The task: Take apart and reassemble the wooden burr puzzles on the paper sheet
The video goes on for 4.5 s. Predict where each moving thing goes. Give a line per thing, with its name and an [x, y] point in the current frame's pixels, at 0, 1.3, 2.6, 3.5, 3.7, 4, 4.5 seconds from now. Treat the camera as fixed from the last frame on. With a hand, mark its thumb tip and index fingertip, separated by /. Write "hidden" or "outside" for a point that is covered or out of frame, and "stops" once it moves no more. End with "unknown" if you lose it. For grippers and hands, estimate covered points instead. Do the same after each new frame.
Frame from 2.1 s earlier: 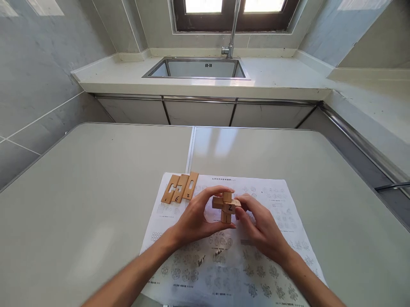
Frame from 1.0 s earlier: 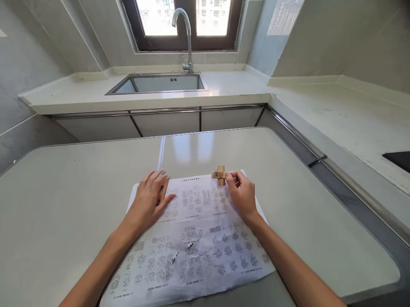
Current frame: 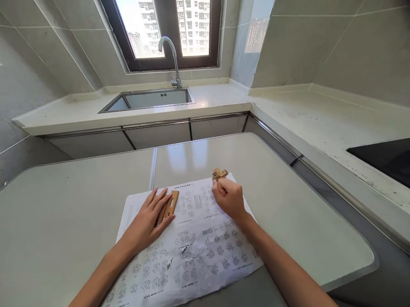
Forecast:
flat brown T-notched puzzle piece: [165, 209] [172, 213] [173, 215] [166, 216] [167, 217] [167, 218] [167, 221]
flat brown slotted puzzle piece: [172, 206] [185, 210] [196, 204] [179, 210] [179, 209] [179, 212] [179, 215]
left hand: [172, 216]/[171, 194] [161, 226]/[165, 216] [164, 225]/[167, 224] [157, 216]/[158, 231] [159, 216]/[160, 231] [160, 217]/[164, 228] [162, 221]/[164, 233]
right hand: [215, 184]/[227, 195] [187, 224]/[181, 199] [192, 213]/[194, 192] [180, 232]/[180, 198] [180, 233]/[180, 199] [181, 237]/[180, 199] [182, 240]/[180, 202]

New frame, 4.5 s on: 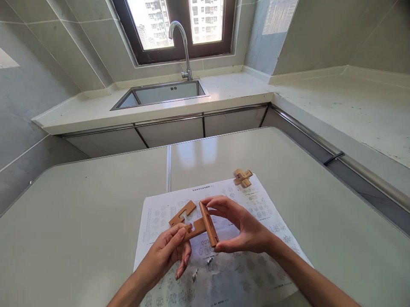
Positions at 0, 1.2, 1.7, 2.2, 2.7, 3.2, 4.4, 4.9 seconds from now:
flat brown T-notched puzzle piece: [193, 229] [201, 232] [201, 231] [200, 231] [202, 233] [204, 233] [156, 206] [153, 220]
flat brown slotted puzzle piece: [208, 224] [203, 233] [204, 233] [203, 233] [202, 234] [205, 234] [156, 207] [155, 219]
left hand: [187, 229]/[188, 240] [188, 230]/[199, 225] [189, 233]/[200, 227] [189, 232]/[199, 225] [191, 232]/[202, 229] [192, 234]/[202, 232] [149, 212]/[157, 211] [146, 215]/[154, 224]
right hand: [215, 255]/[208, 209] [210, 268]/[200, 216] [212, 264]/[200, 220] [211, 261]/[201, 220] [211, 263]/[201, 222] [216, 261]/[200, 220] [194, 228]/[176, 213] [184, 223]/[187, 220]

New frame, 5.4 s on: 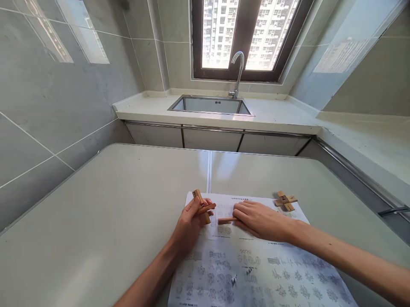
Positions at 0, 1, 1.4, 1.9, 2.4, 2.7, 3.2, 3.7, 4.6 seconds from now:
flat brown C-notched puzzle piece: [228, 221] [211, 213] [209, 218] [210, 221] [213, 220] [204, 222] [201, 222] [198, 220] [269, 196]
flat brown T-notched puzzle piece: [204, 208] [207, 212] [210, 216] [212, 220] [216, 219] [208, 221] [207, 223] [203, 219] [270, 195]
flat brown slotted puzzle piece: [202, 207] [206, 211] [208, 214] [209, 215] [211, 216] [203, 216] [204, 221] [200, 222] [268, 196]
left hand: [198, 197]/[205, 207] [205, 201]/[215, 213] [208, 202]/[220, 213] [209, 200]/[222, 207] [211, 202]/[220, 203] [203, 197]/[208, 198] [206, 200]/[210, 205] [191, 196]/[207, 207] [205, 197]/[216, 201]
right hand: [233, 223]/[239, 226] [224, 216]/[219, 216] [224, 211]/[220, 218] [223, 218]/[220, 225] [224, 218]/[219, 226] [216, 220]/[212, 229] [210, 221]/[210, 232] [210, 219]/[204, 226] [267, 196]/[270, 199]

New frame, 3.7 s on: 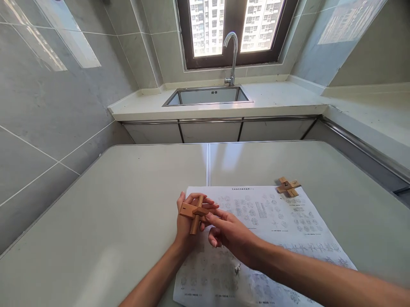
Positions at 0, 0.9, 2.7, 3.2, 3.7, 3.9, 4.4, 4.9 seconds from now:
flat brown C-notched puzzle piece: [195, 213] [268, 184] [273, 182] stops
flat brown T-notched puzzle piece: [199, 211] [268, 183] [273, 181] stops
flat brown slotted puzzle piece: [197, 215] [268, 184] [272, 182] stops
left hand: [187, 191]/[203, 200] [200, 190]/[213, 193] [190, 184]/[189, 181] [187, 183]/[186, 180] [183, 180]/[181, 179] [184, 181]/[182, 180] [186, 183]/[185, 181] [186, 184]/[186, 183]
right hand: [204, 211]/[201, 219] [266, 184]/[269, 186] unknown

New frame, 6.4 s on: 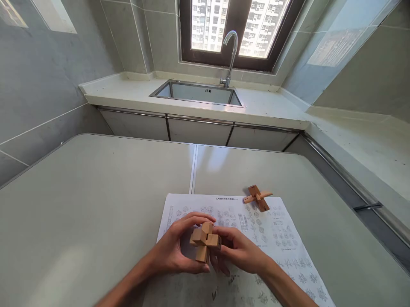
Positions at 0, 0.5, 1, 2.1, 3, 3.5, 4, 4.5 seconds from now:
pale notched puzzle block marked 2: [213, 241] [216, 247] [214, 235] [212, 214] [211, 215] [210, 223] [197, 225] [178, 204]
pale notched puzzle block: [204, 243] [208, 248] [205, 236] [195, 219] [203, 226] [204, 227] [190, 227] [173, 208]
pale notched puzzle block: [199, 237] [201, 242] [200, 230] hidden [197, 227] [197, 228] hidden hidden
left hand: [210, 275]/[214, 230] [212, 278]/[215, 233] [214, 257]/[208, 224] [201, 230]/[195, 208] [201, 235]/[202, 214] [203, 237]/[204, 217] [202, 233]/[204, 212] [184, 208]/[183, 192]
right hand: [210, 248]/[204, 251] [213, 249]/[213, 242] [209, 249]/[206, 227] [218, 223]/[214, 223] [218, 226]/[215, 224] [212, 231]/[217, 232] [209, 238]/[205, 239] [211, 237]/[207, 240]

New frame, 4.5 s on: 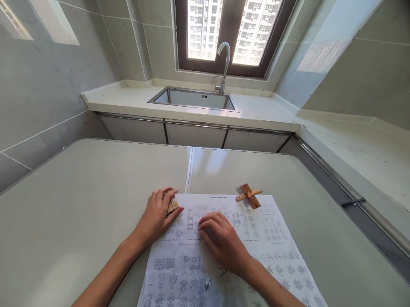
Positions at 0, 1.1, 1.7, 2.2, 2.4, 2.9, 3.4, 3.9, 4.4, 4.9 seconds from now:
flat brown C-notched puzzle piece: [250, 196] [254, 196] [230, 232] [222, 247] [222, 241] [220, 242] [214, 240] [231, 206] [223, 214] [211, 211]
flat brown T-notched puzzle piece: [250, 194] [253, 194] [233, 226] [224, 241] [224, 235] [225, 238] [222, 244] [210, 228] [206, 215] [215, 224]
flat brown slotted puzzle piece: [249, 195] [253, 196] [228, 231] [221, 246] [221, 243] [219, 244] [216, 241] [210, 227] [205, 219] [216, 223]
left hand: [180, 207]/[179, 192] [209, 221]/[216, 212] [210, 259]/[224, 208] [220, 291]/[230, 228] [219, 278]/[223, 223] [216, 275]/[218, 224] [214, 268]/[215, 216] [210, 250]/[205, 206] [209, 233]/[208, 201] [209, 226]/[221, 221]
right hand: [204, 232]/[200, 235] [255, 197]/[250, 200] [244, 251]/[253, 268] [233, 247]/[231, 267] [234, 238]/[227, 254] [233, 244]/[226, 261] [226, 231]/[222, 243] [240, 212]/[233, 218] [229, 219]/[227, 223] [228, 224]/[224, 215]

